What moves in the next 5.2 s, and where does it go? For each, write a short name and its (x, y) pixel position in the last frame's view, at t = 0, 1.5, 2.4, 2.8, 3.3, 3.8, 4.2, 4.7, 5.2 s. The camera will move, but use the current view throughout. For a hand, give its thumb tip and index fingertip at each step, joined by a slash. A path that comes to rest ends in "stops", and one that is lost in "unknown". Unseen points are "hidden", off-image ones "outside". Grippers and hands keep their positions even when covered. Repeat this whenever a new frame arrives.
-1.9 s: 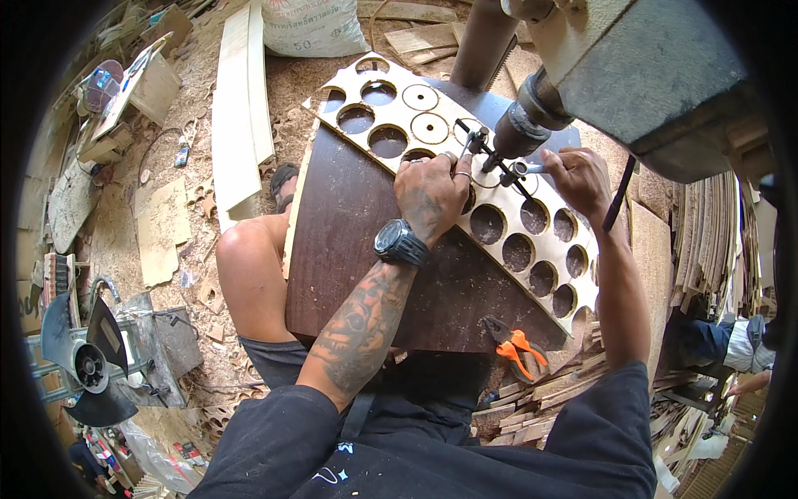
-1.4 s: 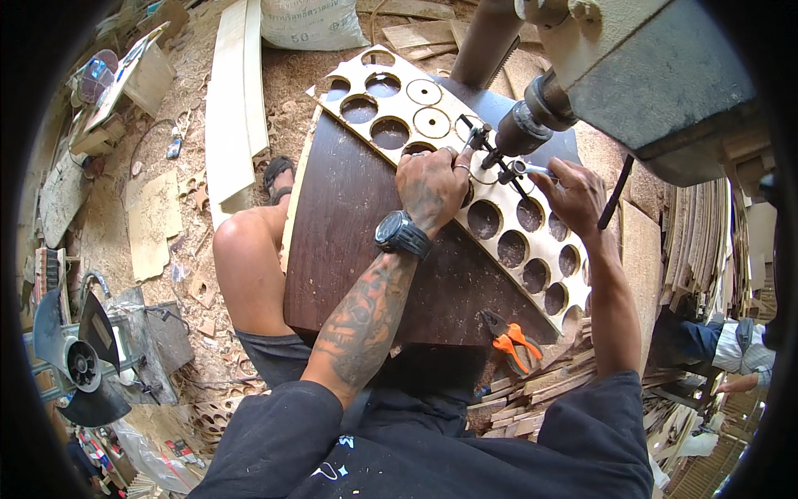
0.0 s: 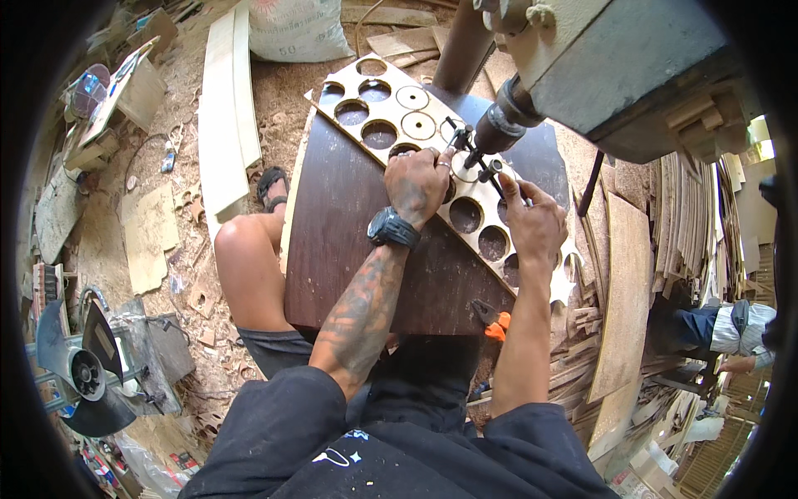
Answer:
small silver wrench: (509, 176) (498, 334) hidden hidden hidden hidden hidden hidden hidden
orange-handled pliers: (494, 324) (499, 329) (187, 437) (140, 396) (139, 393) (134, 395) (136, 397) (139, 401) (142, 404)
left hand: (451, 151)/(435, 165) (406, 108)/(393, 117) (180, 423)/(180, 424) (129, 383)/(134, 386) (134, 392)/(139, 391) (136, 393)/(139, 389) (136, 394)/(136, 394) (271, 388)/(272, 392) (269, 366)/(273, 375)
right hand: (502, 177)/(518, 186) (508, 337)/(508, 307) (249, 394)/(236, 380) (360, 278)/(360, 272) (343, 276)/(344, 267) (340, 279)/(345, 270) (368, 269)/(367, 261) (371, 291)/(374, 279) (362, 327)/(366, 315)

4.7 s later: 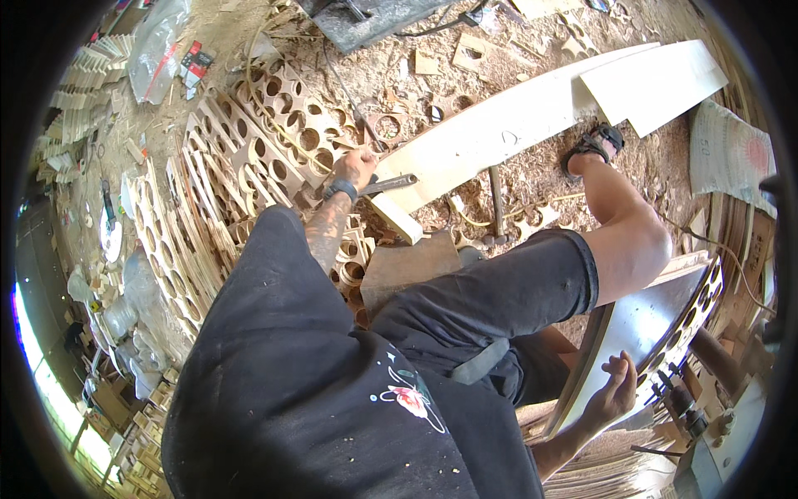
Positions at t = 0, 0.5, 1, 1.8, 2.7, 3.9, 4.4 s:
large adjustable wrench: (387, 185) (387, 185) (387, 185) (387, 185) (387, 185) (387, 185) (338, 138)
cream power strip: (397, 217) (397, 217) (407, 227) hidden hidden (402, 181) (453, 135)
black plug with cord: (378, 146) (360, 126) (369, 147) (402, 217) hidden (420, 186) (451, 116)
left hand: (376, 159)/(368, 158) (391, 142)/(374, 145) (433, 200)/(422, 189) (406, 182)/(417, 199) (407, 174)/(419, 183) (408, 205)/(401, 165) (383, 140)/(353, 138)
right hand: (626, 362)/(624, 352) (607, 367)/(606, 358) (595, 345)/(593, 336) (415, 236)/(434, 195) (395, 203)/(400, 198) (421, 184)/(428, 196) (449, 178)/(454, 169)

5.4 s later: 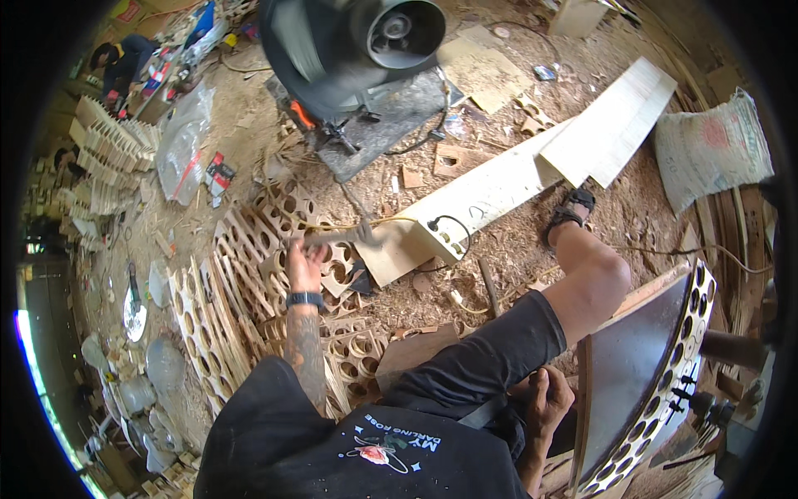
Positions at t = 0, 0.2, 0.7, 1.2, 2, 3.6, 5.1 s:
large adjustable wrench: (334, 236) (287, 172) (256, 109) (278, 106) stops
cream power strip: (440, 238) (440, 238) (440, 238) (440, 238) (440, 238) (439, 236) (429, 266)
left hand: (298, 238)/(302, 237) (257, 195)/(262, 188) (250, 113)/(258, 108) (274, 112)/(290, 122) (351, 244)/(353, 256) (429, 242)/(428, 233) (411, 264)/(406, 258)
right hand: (545, 370)/(539, 373) (549, 372)/(545, 370) (548, 380)/(544, 378) (560, 380)/(557, 377) (597, 366)/(593, 362) (578, 384)/(575, 381) (599, 398)/(597, 391)

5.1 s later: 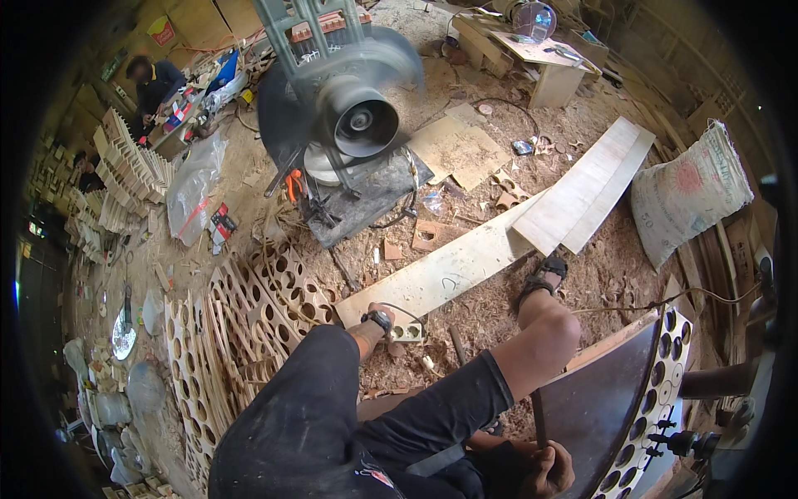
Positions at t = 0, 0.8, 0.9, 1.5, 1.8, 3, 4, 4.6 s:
left hand: (389, 330)/(384, 324) (307, 249)/(318, 245) (311, 242)/(320, 239) (319, 240)/(321, 240) (320, 239)/(321, 239) (319, 244)/(329, 246) (304, 248)/(312, 247) (366, 199)/(352, 140)

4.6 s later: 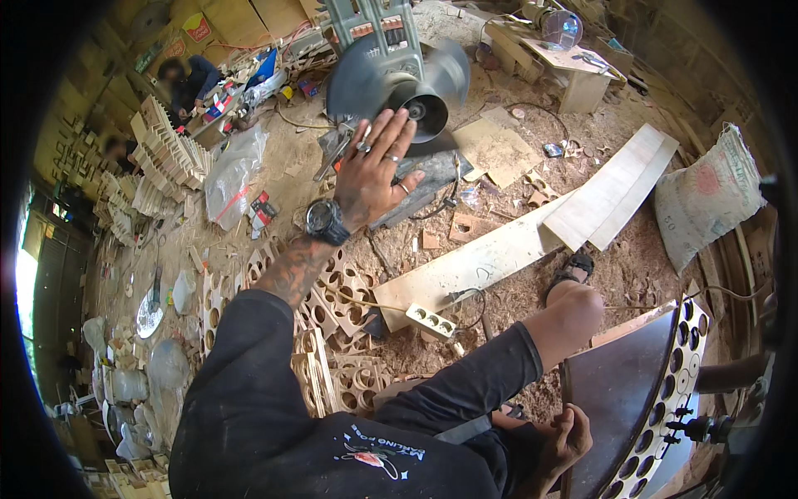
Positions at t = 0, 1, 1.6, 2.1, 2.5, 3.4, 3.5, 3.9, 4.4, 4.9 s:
black-bladed fan on metal stand: (421, 116) (418, 112) (417, 116) (417, 114) (417, 114) (416, 117) (414, 116) (413, 115) (413, 116) (401, 116)
left hand: (421, 176)/(412, 124) (435, 160)/(456, 118) (430, 172)/(446, 141) (423, 172)/(427, 141) (408, 185)/(406, 151) (343, 107)/(338, 110) (345, 116)/(339, 117) (329, 125)/(317, 120) (327, 122)/(326, 122) (387, 222)/(387, 229)

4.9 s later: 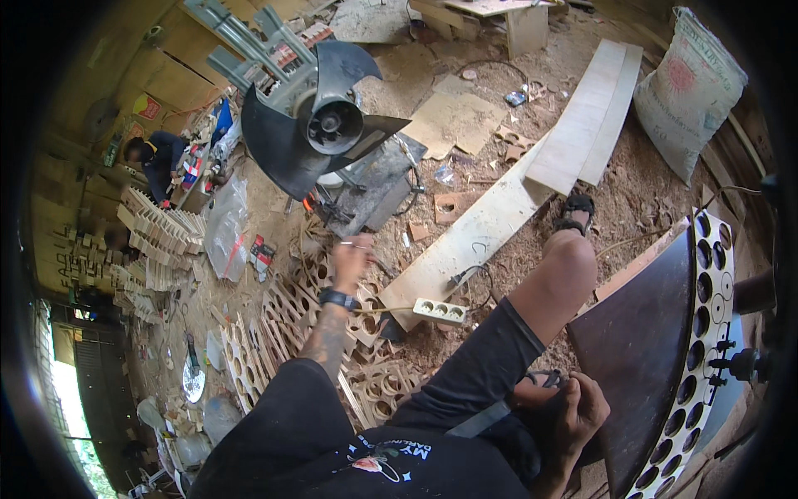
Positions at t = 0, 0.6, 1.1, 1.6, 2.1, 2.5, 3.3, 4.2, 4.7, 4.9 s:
black-bladed fan on metal stand: (334, 127) (326, 145) (320, 152) (327, 156) (340, 152) (360, 146) (389, 99) (371, 87) (367, 91) (363, 92)
left hand: (358, 231)/(361, 237) (430, 165)/(425, 177) (431, 160)/(426, 171) (430, 160)/(424, 166) (392, 114)/(379, 58) (264, 37)/(264, 7) (358, 215)/(365, 217) (358, 212)/(370, 215) (355, 214)/(367, 217) (360, 236)/(373, 238)
right hand: (576, 379)/(574, 375) (578, 368)/(577, 365) (582, 366)/(578, 363) (578, 368)/(576, 364) (491, 60)/(521, 24) (275, 51)/outside (256, 53)/(277, 29) (246, 61)/(263, 43) (249, 45)/(265, 31) (270, 16)/(280, 0)

